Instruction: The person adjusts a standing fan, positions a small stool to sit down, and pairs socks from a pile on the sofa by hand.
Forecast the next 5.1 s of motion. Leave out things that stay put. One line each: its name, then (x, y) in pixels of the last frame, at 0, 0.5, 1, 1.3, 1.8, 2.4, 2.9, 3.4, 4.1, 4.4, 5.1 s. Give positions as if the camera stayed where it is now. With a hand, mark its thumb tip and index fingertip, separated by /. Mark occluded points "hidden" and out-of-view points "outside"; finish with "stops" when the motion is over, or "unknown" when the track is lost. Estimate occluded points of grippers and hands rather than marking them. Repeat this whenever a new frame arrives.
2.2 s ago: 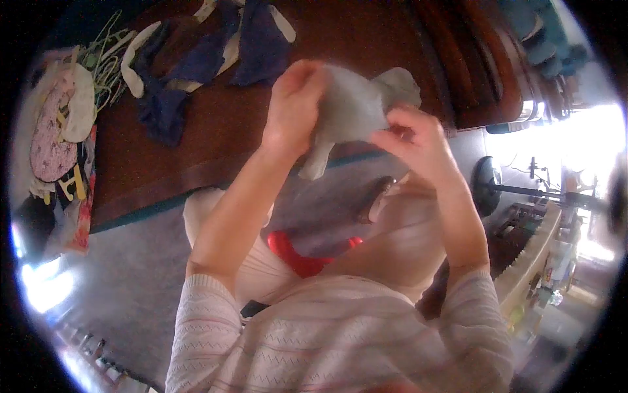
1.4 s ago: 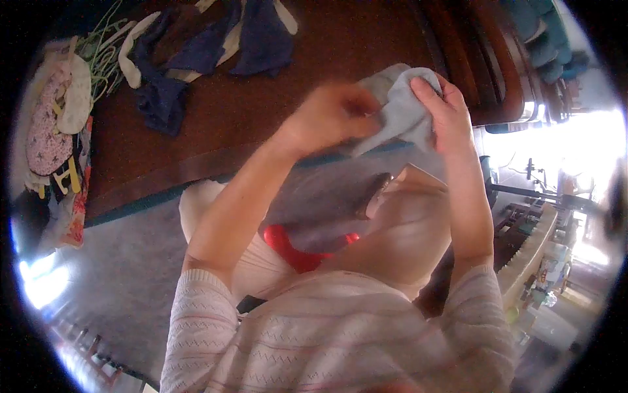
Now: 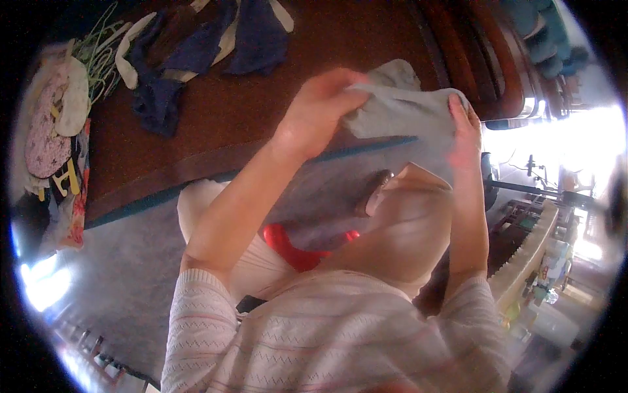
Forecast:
light grey sock: (407, 111) (374, 142) (392, 145) (385, 137) (401, 108) (381, 93) (386, 94) (399, 123) (389, 102) (388, 68) (409, 9)
left hand: (362, 91)/(368, 83) (372, 107)/(369, 116) (367, 120)/(367, 110) (362, 89)/(371, 91) (353, 96)/(353, 81) (343, 103)/(340, 85) (352, 107)/(343, 75) (367, 154)/(372, 143) (346, 98)/(347, 84) (335, 82)/(328, 62) (337, 94)/(336, 74)
right hand: (452, 98)/(446, 92) (385, 153)/(387, 124) (404, 139)/(412, 140) (413, 136)/(416, 137) (448, 74)/(440, 76) (408, 62)/(403, 54) (414, 73)/(415, 66) (419, 81)/(418, 73) (431, 84)/(422, 82) (427, 49)/(420, 45) (427, 19)/(428, 22)

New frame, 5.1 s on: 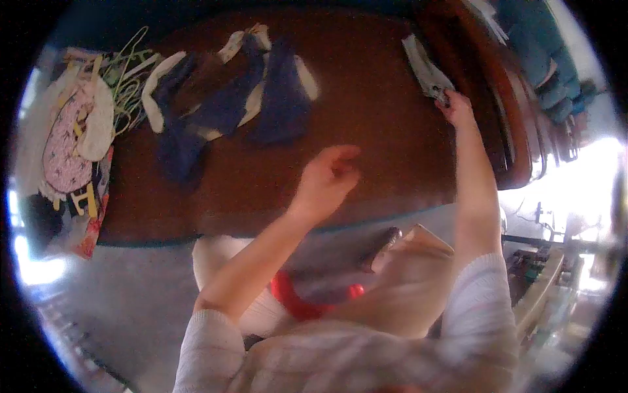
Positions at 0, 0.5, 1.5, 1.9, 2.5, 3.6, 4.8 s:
navy blue sock: (283, 98) (282, 74) (358, 150) (359, 152) (395, 168) (383, 163) hidden
navy blue sock: (228, 103) (228, 103) (267, 139) (263, 136) (274, 149) (279, 164) (420, 178)
left hand: (353, 174)/(354, 153) (277, 125)/(279, 109) (305, 189)/(307, 171) (300, 170)/(303, 152) (345, 133)/(356, 121) (250, 127)/(263, 116) (347, 128)/(353, 114)
right hand: (445, 85)/(446, 86) (282, 123)/(280, 102) (386, 214)/(392, 181) (398, 197)/(396, 181) (433, 192)/(433, 168) (421, 209)/(421, 202) (449, 187)/(450, 174)

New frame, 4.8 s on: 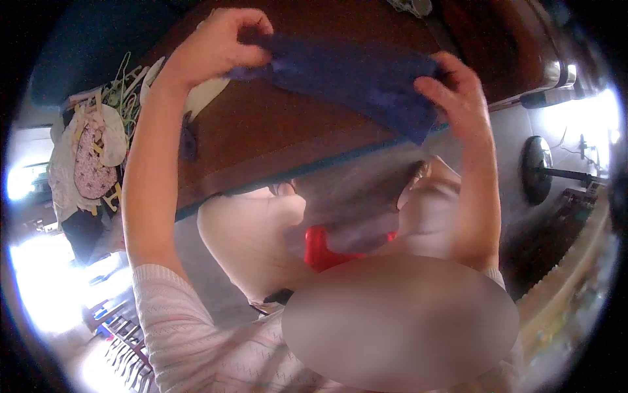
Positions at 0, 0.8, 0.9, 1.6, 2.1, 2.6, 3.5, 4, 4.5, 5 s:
navy blue sock: hidden hidden hidden hidden hidden (301, 97) (303, 120) (303, 111) (318, 106) (313, 107)
navy blue sock: (353, 77) (344, 87) (340, 88) (345, 90) (342, 84) hidden hidden hidden hidden hidden
left hand: (265, 58)/(267, 44) (268, 73)/(271, 63) (267, 78)/(268, 68) (277, 68)/(272, 54) (269, 65)/(265, 57) (294, 103)/(291, 60) (266, 81)/(280, 77) (291, 92)/(286, 69) (316, 108)/(319, 88) (329, 119)/(327, 100)
right hand: (417, 84)/(416, 70) (392, 78)/(389, 68) (388, 82)/(389, 72) (393, 81)/(396, 74) (396, 68)/(398, 44) (311, 100)/(316, 90) (340, 83)/(328, 75) (312, 77)/(301, 68) (323, 68)/(317, 65) (324, 78)/(318, 75)

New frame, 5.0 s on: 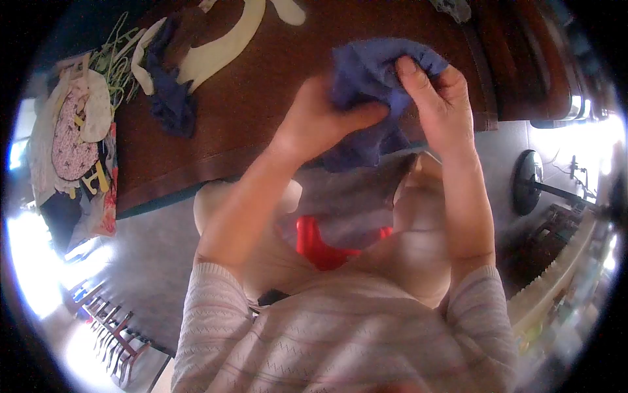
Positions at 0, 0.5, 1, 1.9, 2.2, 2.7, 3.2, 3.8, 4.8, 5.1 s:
navy blue sock: (373, 98) (357, 112) (370, 99) (369, 98) (368, 102) (365, 112) (356, 78) (371, 75) (368, 77) (373, 67)
left hand: (375, 112)/(373, 90) (337, 61)/(362, 70) (374, 111)/(371, 82) (372, 106)/(369, 88) (375, 106)/(373, 101) (367, 119)/(365, 97) (341, 85)/(348, 76) (353, 100)/(349, 73) (353, 101)/(350, 75) (346, 103)/(342, 71)
right hand: (399, 68)/(385, 62) (395, 94)/(372, 81) (389, 71)/(388, 64) (392, 75)/(392, 65) (394, 85)/(394, 64) (380, 110)/(374, 85) (371, 105)/(376, 82) (376, 85)/(375, 81) (363, 100)/(374, 88) (378, 81)/(379, 64)

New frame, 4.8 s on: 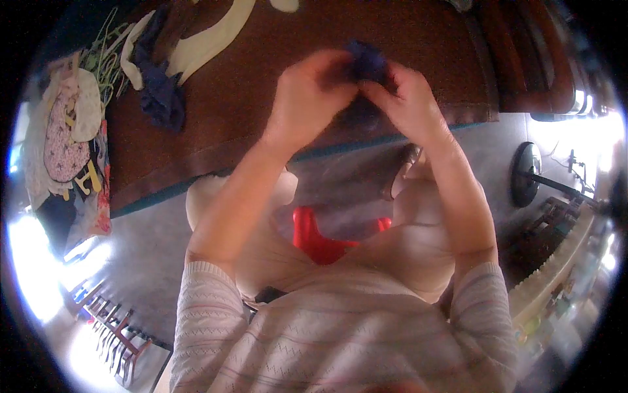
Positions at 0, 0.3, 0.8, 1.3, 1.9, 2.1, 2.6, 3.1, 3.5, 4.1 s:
navy blue sock: (365, 64) (370, 54) (377, 60) (356, 120) outside outside outside stops
crumpled navy blue socks: (160, 92) (160, 92) (160, 92) (160, 92) (160, 92) (152, 81) (163, 61) (264, 40) (345, 61) (370, 65)
white sock: (127, 52) (127, 52) (127, 52) (127, 52) (127, 52) (127, 52) (121, 49) (152, 50) (156, 50) (159, 64)
left hand: (349, 90)/(345, 62) (341, 91)/(337, 58) (328, 82)/(332, 54) (309, 92)/(323, 75) (218, 32)/(219, 21) (156, 65)/(146, 58) (130, 66)/(124, 51) (202, 66)/(194, 50) (171, 48)/(158, 30) (248, 18)/(246, 3)
right hand: (360, 88)/(371, 76) (376, 69)/(377, 51) (389, 55)/(378, 46) (377, 83)/(351, 101) outside outside (190, 54)/(189, 15) outside (456, 48)/(442, 41) (492, 61)/(474, 49)

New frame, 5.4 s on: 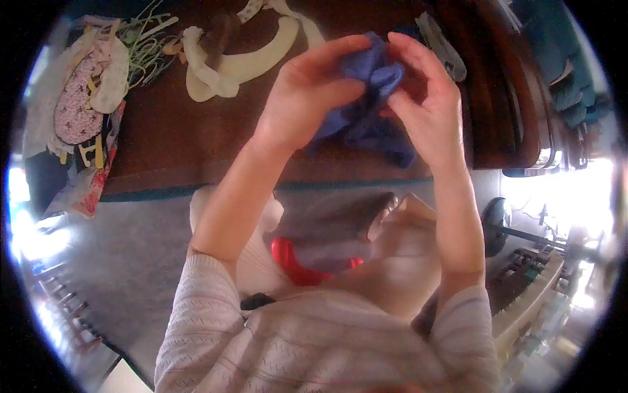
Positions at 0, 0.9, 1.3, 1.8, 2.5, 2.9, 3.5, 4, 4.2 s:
crumpled navy blue socks: (368, 103) (348, 117) (366, 71) (401, 82) (387, 112) (376, 124) (401, 122) (415, 144) (396, 130)
left hand: (359, 89)/(362, 46) (361, 76)/(342, 15) (361, 100)/(361, 67) (318, 98)/(326, 83) (347, 128)/(352, 107) (370, 169)/(382, 149) (387, 134)/(388, 87) (408, 140)/(410, 143) (384, 117)/(385, 115)
right hand: (388, 89)/(394, 39) (353, 53)/(354, 24) outside (507, 13)/(495, 10) (440, 85)/(440, 83) (443, 86)/(448, 82) (429, 115)/(432, 98) (486, 164)/(432, 101) (427, 126)/(404, 105)

